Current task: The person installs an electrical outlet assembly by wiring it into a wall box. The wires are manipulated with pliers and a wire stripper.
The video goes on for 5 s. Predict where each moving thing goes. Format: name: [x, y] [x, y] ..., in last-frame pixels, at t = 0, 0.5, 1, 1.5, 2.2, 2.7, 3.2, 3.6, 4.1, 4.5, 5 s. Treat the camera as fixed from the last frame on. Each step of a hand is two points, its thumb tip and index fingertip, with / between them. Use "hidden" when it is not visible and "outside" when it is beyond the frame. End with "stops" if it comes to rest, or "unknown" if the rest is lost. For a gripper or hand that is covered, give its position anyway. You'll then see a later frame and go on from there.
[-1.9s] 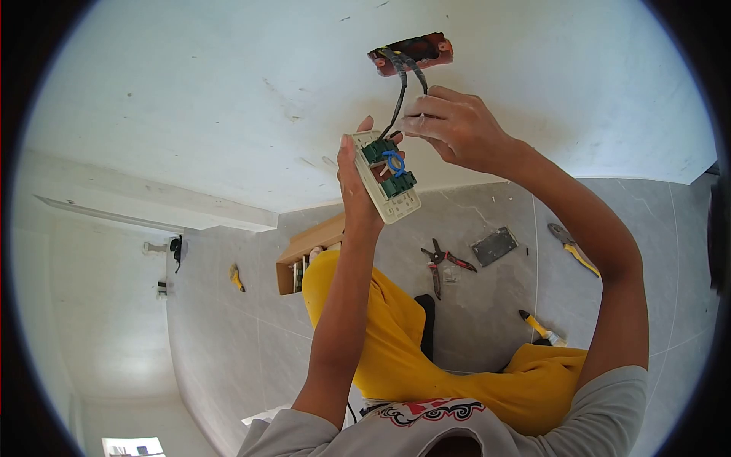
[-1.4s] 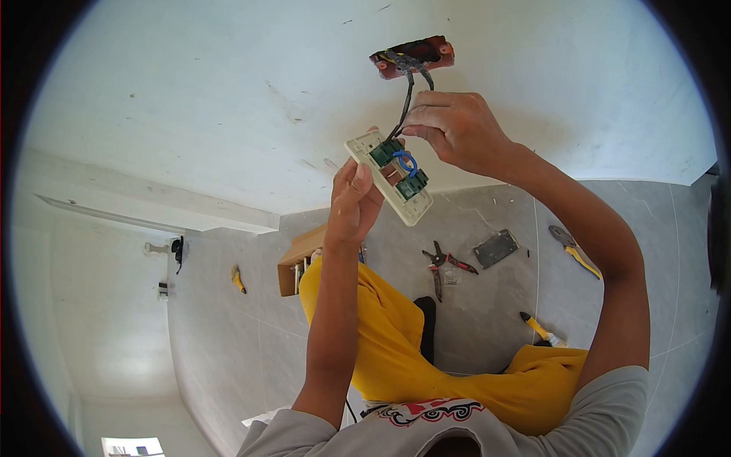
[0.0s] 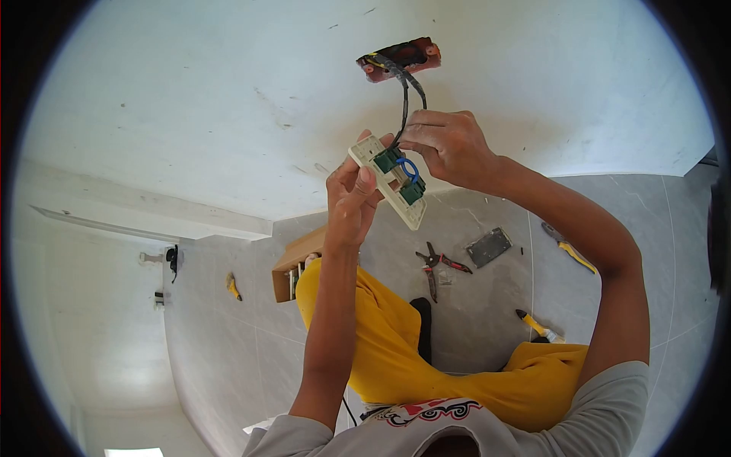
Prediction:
white outlet plate with green terminals: [392, 181] [377, 183] [395, 185] [398, 187] [402, 183] [395, 182] stops
yellow-handled pliers: [564, 244] [564, 244] [564, 242] [548, 232] [445, 188] [437, 186] [439, 189] [442, 187] [439, 191] stops
left hand: [354, 157]/[375, 139] [345, 151]/[368, 135] [352, 144]/[389, 133] [345, 137]/[390, 141] [346, 139]/[404, 128] [348, 142]/[402, 136] [367, 143]/[394, 145] [325, 149]/[397, 128] [324, 150]/[403, 130] [324, 152]/[392, 135] [339, 145]/[378, 150]
right hand: [411, 145]/[402, 142] [458, 125]/[466, 120] [562, 262]/[566, 234] [539, 245]/[541, 242] [445, 214]/[443, 191] [436, 212]/[436, 190] [446, 210]/[444, 192] [442, 208]/[442, 186] [442, 210]/[442, 189] [440, 212]/[445, 167] [454, 217]/[435, 158]

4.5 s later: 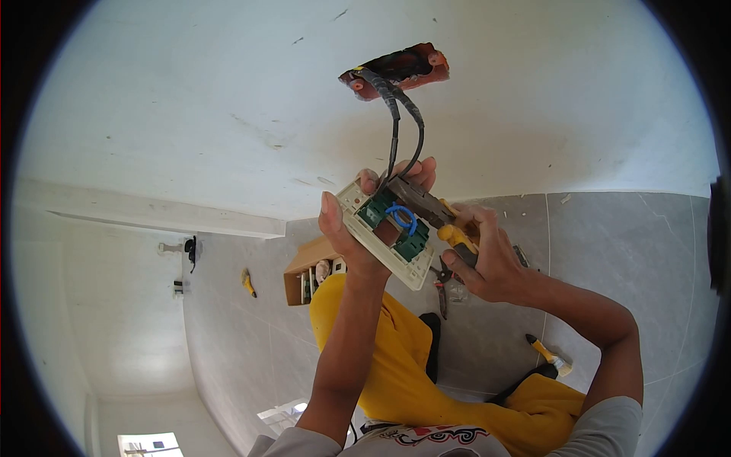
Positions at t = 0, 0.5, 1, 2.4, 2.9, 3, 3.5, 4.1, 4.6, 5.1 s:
white outlet plate with green terminals: [386, 232] [383, 233] [379, 234] [388, 235] [397, 218] [395, 218] [374, 236] [364, 238] [356, 230] [349, 225]
yellow-handled pliers: [448, 225] [448, 229] [451, 219] [449, 212] [462, 199] [463, 200] [413, 237] [399, 277] [550, 269] [553, 320]
pair of black wires: [408, 123] [404, 127] [404, 125] [408, 127] [412, 122] [412, 122] [402, 130] [393, 129] stops
left hand: [304, 198]/[383, 179] [319, 191]/[366, 197] [340, 200]/[374, 196] [331, 159]/[370, 199] [320, 179]/[386, 161] [320, 197]/[386, 156] [326, 197]/[365, 179] [314, 194]/[358, 182] [309, 191]/[353, 170] [305, 189]/[341, 163]
right hand: [445, 254]/[454, 203] [460, 260]/[441, 195] [460, 251]/[453, 194] [455, 256]/[442, 194] [473, 245]/[453, 179] [472, 246]/[457, 176] [455, 258]/[444, 192] [466, 261]/[453, 204] [562, 273]/[563, 240] [558, 262]/[566, 238]

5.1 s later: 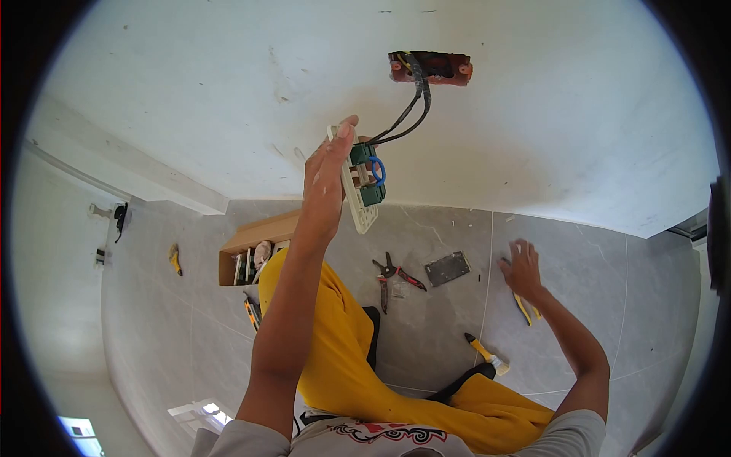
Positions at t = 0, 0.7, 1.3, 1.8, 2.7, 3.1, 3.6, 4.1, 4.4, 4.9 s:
white outlet plate with green terminals: [358, 176] [357, 168] [362, 172] [358, 174] [362, 176] [349, 173] [371, 182] [376, 187] [373, 187] [380, 185]
yellow-handled pliers: [523, 299] [523, 299] [523, 299] [523, 299] [523, 299] [523, 299] [521, 278] [481, 196] [449, 188] [436, 186]
pair of black wires: [419, 104] [426, 87] [392, 130] [395, 129] [414, 107] [416, 110] [416, 110] [416, 110] [416, 110] [422, 108]
left hand: [341, 125]/[358, 124] [344, 116]/[373, 121] [347, 113]/[377, 128] [336, 115]/[370, 125] [350, 121]/[373, 123] [335, 123]/[367, 126] [342, 117]/[381, 132] [340, 114]/[387, 131] [321, 120]/[394, 126] [326, 122]/[382, 142]
right hand: [503, 265]/[511, 245] [391, 134]/[386, 125] [398, 140]/[398, 141] [412, 125]/[411, 113] [410, 149]/[401, 143] [501, 236]/[512, 228] [526, 296]/[528, 294] [441, 232]/[432, 212] [420, 227]/[414, 207] [410, 223]/[411, 208]

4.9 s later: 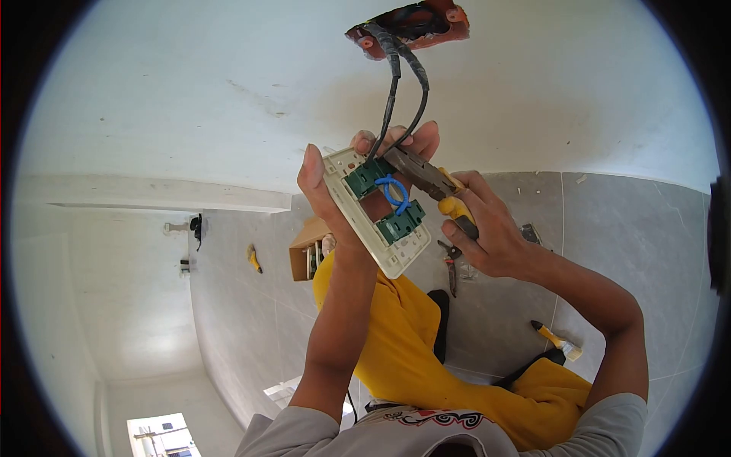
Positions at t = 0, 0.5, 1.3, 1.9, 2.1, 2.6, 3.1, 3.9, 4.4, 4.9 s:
white outlet plate with green terminals: [377, 209] [381, 207] [388, 209] [388, 213] [387, 211] [384, 210] [380, 199] [413, 207] [413, 202] [406, 202]
yellow-handled pliers: [449, 197] [452, 193] [457, 188] [448, 197] [447, 194] [450, 198] [471, 193] [502, 225] [477, 214] [466, 216]
pair of black wires: [410, 89] [412, 88] [415, 83] [413, 83] [411, 82] [412, 83] [411, 84] [411, 84] [412, 81] [413, 72]
left hand: [295, 151]/[364, 155] [293, 153]/[370, 153] [301, 156]/[361, 155] [297, 162]/[363, 157] [296, 162]/[362, 159] [297, 158]/[361, 157] [292, 160]/[356, 142] [312, 163]/[360, 163] [313, 159]/[360, 164] [308, 155]/[357, 160]
right hand: [442, 229]/[444, 206] [444, 226]/[448, 193] [460, 215]/[449, 157] [443, 226]/[442, 204] [445, 224]/[443, 202] [452, 226]/[446, 169] [485, 226]/[469, 185] [524, 279]/[510, 252] [510, 263]/[503, 238] [503, 260]/[488, 180]

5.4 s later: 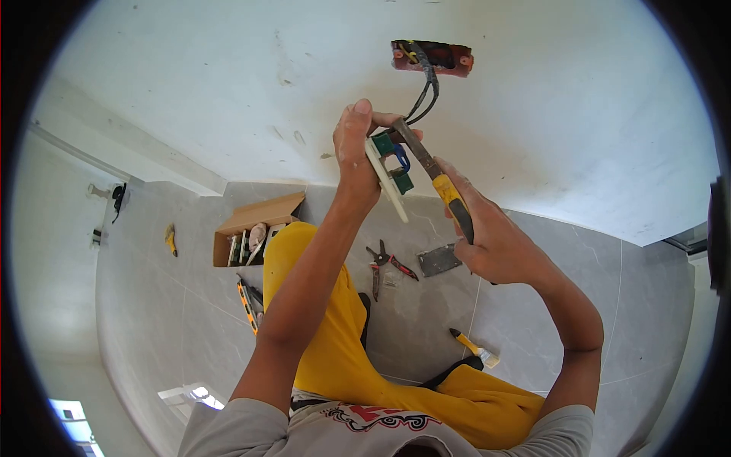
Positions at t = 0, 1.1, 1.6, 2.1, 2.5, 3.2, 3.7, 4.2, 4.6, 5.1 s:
white outlet plate with green terminals: [388, 171] [420, 175] [420, 175] [420, 175] [420, 175] [420, 175] [420, 175] [423, 174] [412, 174] [395, 172]
yellow-handled pliers: [442, 184] [529, 272] [531, 275] stops
pair of black wires: [431, 89] [437, 105] [437, 105] [437, 105] [437, 105] [437, 105] [442, 98] [445, 99] [433, 88] [437, 78]
left hand: [357, 100]/[374, 120] outside unknown
right hand: [466, 245]/[444, 162] [526, 293]/[538, 264] unknown

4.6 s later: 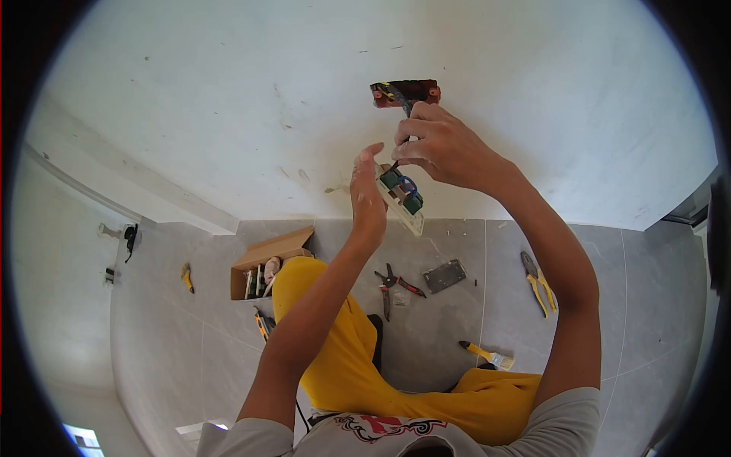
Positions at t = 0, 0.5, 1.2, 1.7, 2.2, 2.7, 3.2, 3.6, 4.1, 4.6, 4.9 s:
white outlet plate with green terminals: [400, 197] [385, 196] [377, 196] [372, 196] [387, 193] [403, 190] [426, 189] [439, 185] [437, 181] [440, 173] [443, 174]
pair of black wires: [407, 121] [409, 112] [403, 127] [404, 125] [411, 127] [418, 132] [429, 127] [434, 126] [435, 126] [435, 135] [435, 139]
left hand: [362, 153]/[379, 148] [354, 142]/[383, 143] [344, 148]/[383, 156] [341, 147]/[379, 155] [351, 150]/[378, 148] [372, 136]/[394, 104] [366, 134]/[396, 93] [371, 139]/[398, 91] [375, 140]/[389, 93] [378, 139]/[396, 84] [380, 137]/[395, 86]
right hand: [406, 163]/[402, 159] [400, 162]/[393, 158] [401, 161]/[395, 163] [398, 162]/[392, 163] [413, 154]/[420, 139] [420, 109]/[419, 104] [426, 105]/[425, 100] [428, 105]/[427, 100] [429, 100]/[434, 106] [427, 91]/[432, 92] [428, 93]/[436, 98]

